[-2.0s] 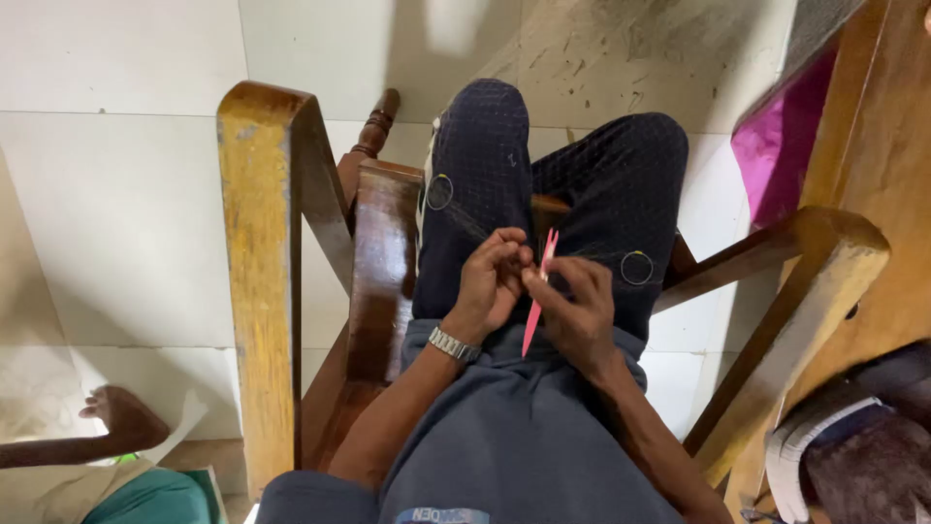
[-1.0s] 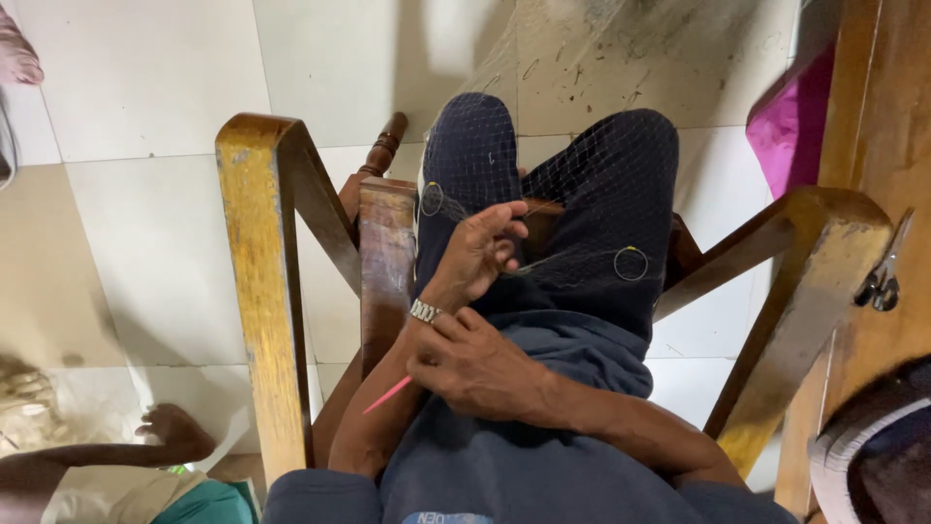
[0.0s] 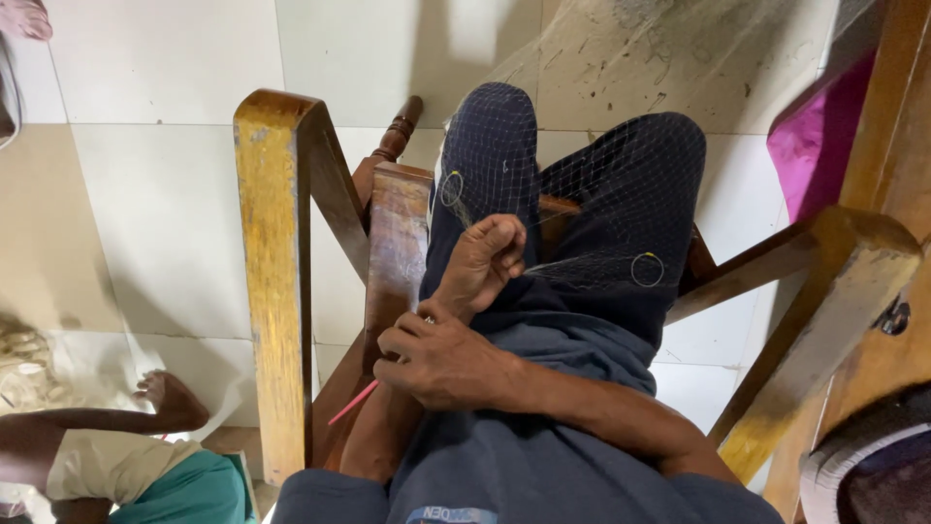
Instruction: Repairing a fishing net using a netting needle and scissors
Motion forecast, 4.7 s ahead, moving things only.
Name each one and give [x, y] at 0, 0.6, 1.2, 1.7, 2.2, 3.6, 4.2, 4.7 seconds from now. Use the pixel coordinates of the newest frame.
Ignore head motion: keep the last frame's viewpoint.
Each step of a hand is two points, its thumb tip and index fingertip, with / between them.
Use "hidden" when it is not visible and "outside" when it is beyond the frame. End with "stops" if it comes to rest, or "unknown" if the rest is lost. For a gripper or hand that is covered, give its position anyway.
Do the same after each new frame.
pink netting needle: [378, 381] [364, 382] [359, 382] [342, 373] [318, 332] [306, 363] [594, 263] [574, 269]
left hand: [510, 226]/[517, 231] [516, 225]/[531, 226] [515, 222]/[507, 222] [511, 238]/[498, 226] [508, 249]/[495, 234] [514, 247]/[493, 231] [519, 254]/[498, 238] [521, 257]/[501, 246]
right hand: [386, 362]/[391, 371] [373, 371]/[379, 376] [379, 360]/[370, 369] [350, 374]/[342, 370] [323, 335]/[308, 325] [318, 362]/[298, 351] [602, 264]/[587, 249] [583, 274]/[574, 263]

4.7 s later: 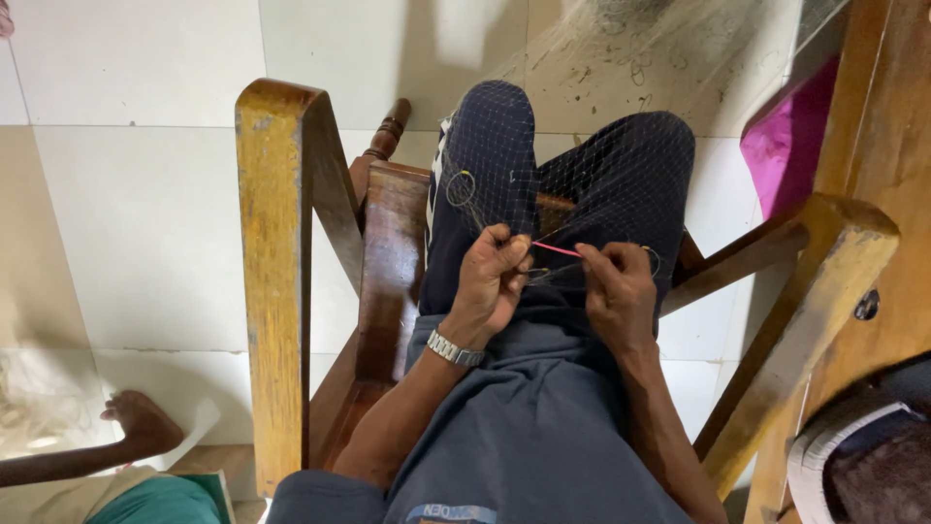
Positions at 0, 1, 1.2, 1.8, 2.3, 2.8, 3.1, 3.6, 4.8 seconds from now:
pink netting needle: [579, 255] [462, 323] [407, 453] [409, 442] [418, 430] [429, 430] [433, 431] [411, 430] [371, 398]
left hand: [527, 245]/[506, 234] [531, 242]/[512, 229] [518, 243]/[497, 231] [502, 249]/[500, 228] [540, 226]/[547, 237] [534, 216]/[528, 224] [521, 215]/[523, 230] [514, 235]/[512, 250] [480, 225]/[492, 233]
right hand: [588, 260]/[579, 248] [462, 325]/[455, 320] [431, 433]/[421, 440] [431, 432]/[412, 430] [438, 421]/[424, 422] [444, 423]/[437, 425] [451, 423]/[436, 424] [428, 423]/[414, 418] [393, 383]/[362, 382]

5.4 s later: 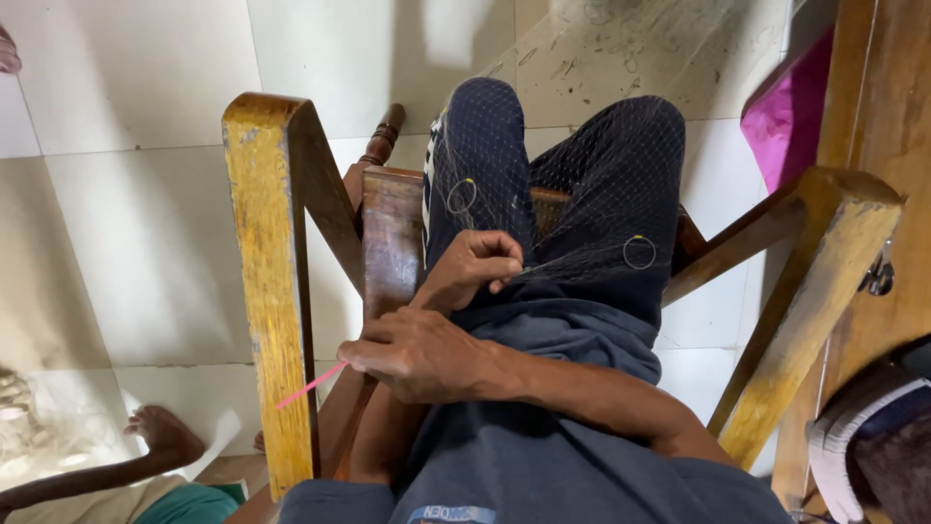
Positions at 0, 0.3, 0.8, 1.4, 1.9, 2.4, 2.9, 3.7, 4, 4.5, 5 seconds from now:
pink netting needle: [337, 370] [389, 400] [570, 246] [570, 246] [570, 242] [571, 237] [558, 229] [569, 217] [581, 219] [584, 150] [618, 136]
fine fishing net with rings: [557, 178] [557, 177] [559, 178] [563, 180] [569, 178] [576, 172] [582, 166] [562, 145] [560, 150] [556, 141] [551, 149]
left hand: [520, 267]/[520, 262] [499, 236]/[496, 252] [496, 234]/[497, 246] [499, 227]/[502, 241] [504, 227]/[509, 235] [508, 224]/[510, 234] [521, 227]/[524, 238] [533, 209]/[535, 217] [528, 210]/[532, 216] [509, 204]/[517, 214] [509, 206]/[520, 219]
right hand: [357, 357]/[344, 355] [419, 393]/[391, 380] [575, 250]/[565, 237] [575, 248]/[564, 238] [574, 243]/[564, 232] [574, 240]/[566, 229] [563, 235]/[564, 217] [557, 221]/[552, 216] [572, 216]/[556, 211] [567, 163]/[566, 160] [596, 164]/[582, 168]

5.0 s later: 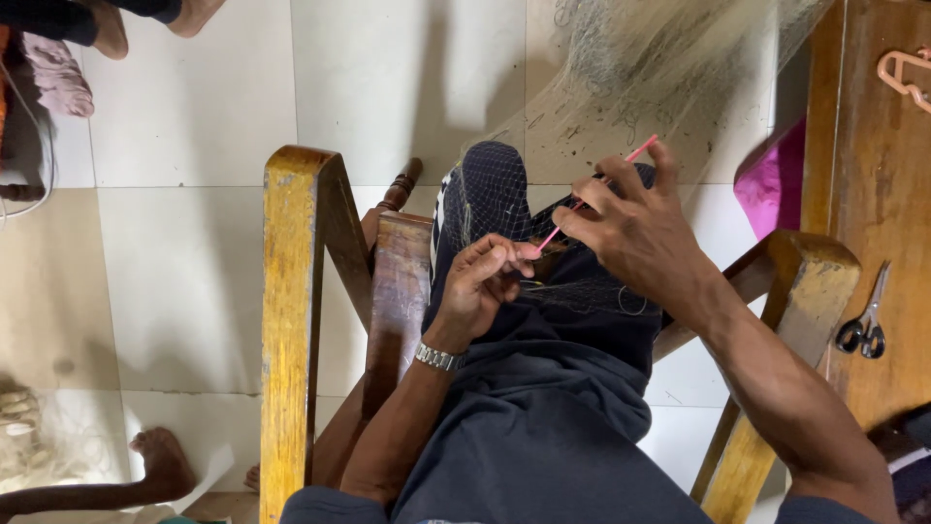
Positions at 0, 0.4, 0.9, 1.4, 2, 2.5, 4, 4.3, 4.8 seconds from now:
pink netting needle: [596, 192] [568, 227] [550, 311] [453, 397] [633, 418] [685, 408] [578, 268] [586, 271] [601, 258]
fine fishing net with rings: [541, 201] [541, 203] [551, 209] [555, 214] [545, 216] [553, 217] [560, 204] [565, 200] [588, 180]
left hand: [503, 247]/[512, 260] [502, 249]/[512, 259] [499, 250]/[507, 259] [491, 251]/[497, 262] [481, 253]/[482, 262] [478, 248]/[482, 254] [479, 243]/[481, 250] [505, 233]/[508, 242] [558, 239]/[558, 239]
right hand: [578, 215]/[566, 218] [560, 255]/[542, 252] [544, 315]/[523, 307] [447, 383]/[435, 387] [611, 424]/[586, 397] [664, 406]/[626, 385] [553, 248]/[549, 252] [564, 253]/[562, 265] [577, 248]/[575, 253]

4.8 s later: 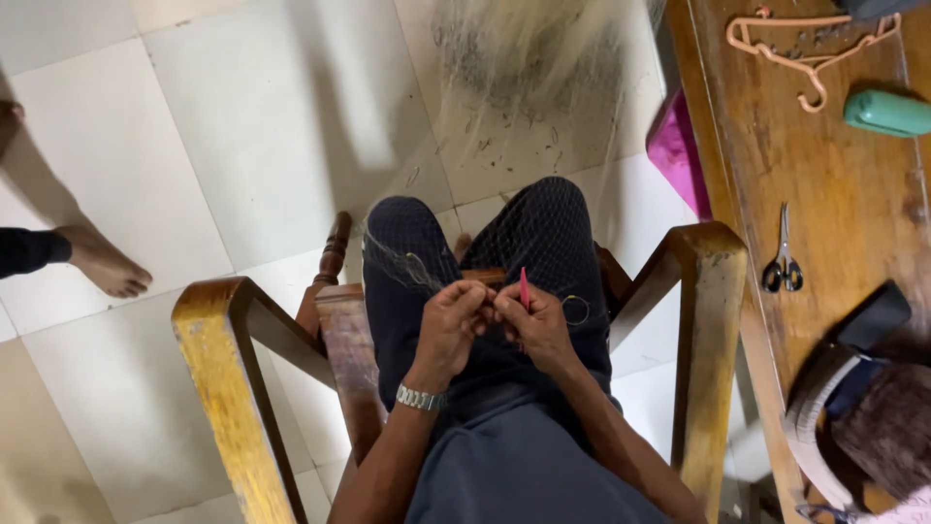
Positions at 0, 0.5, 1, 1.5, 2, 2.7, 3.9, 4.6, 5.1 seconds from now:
pink netting needle: [524, 303] [520, 289] [520, 288] [522, 283] [476, 442] [524, 302] [519, 311] [515, 315] [499, 292]
fine fishing net with rings: [492, 230] [478, 222] [479, 224] [487, 214] [490, 235] [498, 229] [488, 259] [501, 242] [500, 225]
left hand: [481, 291]/[483, 289] [463, 292]/[462, 298] [452, 285]/[454, 289] [440, 275]/[440, 282] [430, 276]/[430, 280] [439, 277]/[435, 280] [446, 315]/[445, 317] [439, 286]/[438, 289] [416, 260]/[415, 265]
right hand: [499, 300]/[499, 304] [494, 284]/[493, 287] [493, 284]/[492, 286] [508, 289]/[504, 282] [476, 450]/[453, 446] [500, 288]/[487, 275] [499, 292]/[484, 283] [486, 307]/[482, 308] [469, 282]/[463, 280]

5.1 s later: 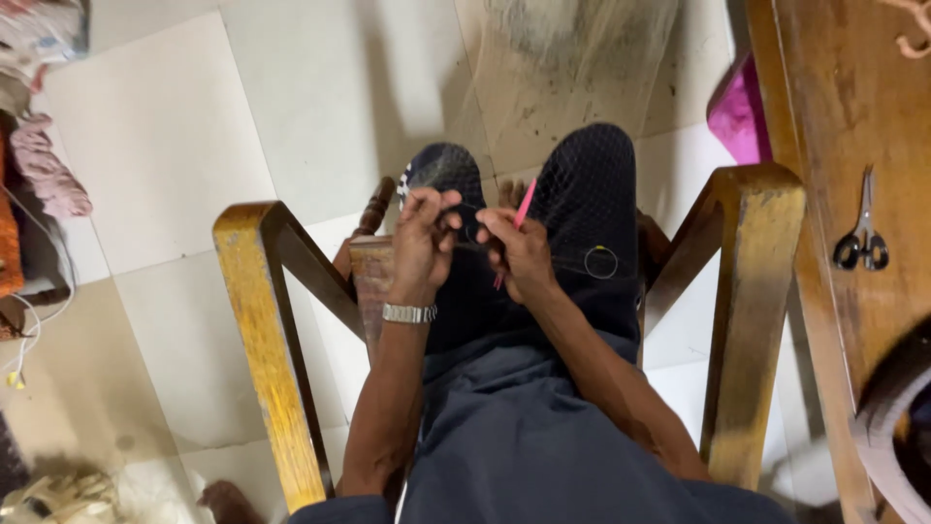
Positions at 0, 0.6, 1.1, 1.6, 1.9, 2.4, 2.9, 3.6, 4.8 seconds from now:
pink netting needle: [515, 230] [516, 233] [516, 227] [513, 249] [518, 261] [525, 262] [526, 250] [540, 268] [516, 271]
fine fishing net with rings: [521, 160] [518, 152] [527, 143] [490, 178] [496, 185] [488, 192] [491, 189] [503, 193] [493, 195]
left hand: [435, 194]/[433, 199] [437, 180]/[439, 192] [436, 172]/[438, 178] [446, 223]/[445, 228] [453, 231]/[452, 233] [456, 242]/[451, 236] [465, 238]/[464, 230] [473, 235]/[476, 233] [449, 247]/[451, 250]
right hand: [484, 217]/[480, 216] [485, 221]/[476, 218] [485, 211]/[478, 210] [484, 241]/[481, 241] [489, 252]/[487, 253] [496, 252]/[492, 248] [498, 239]/[495, 242] [510, 256]/[507, 259] [488, 261]/[484, 262]

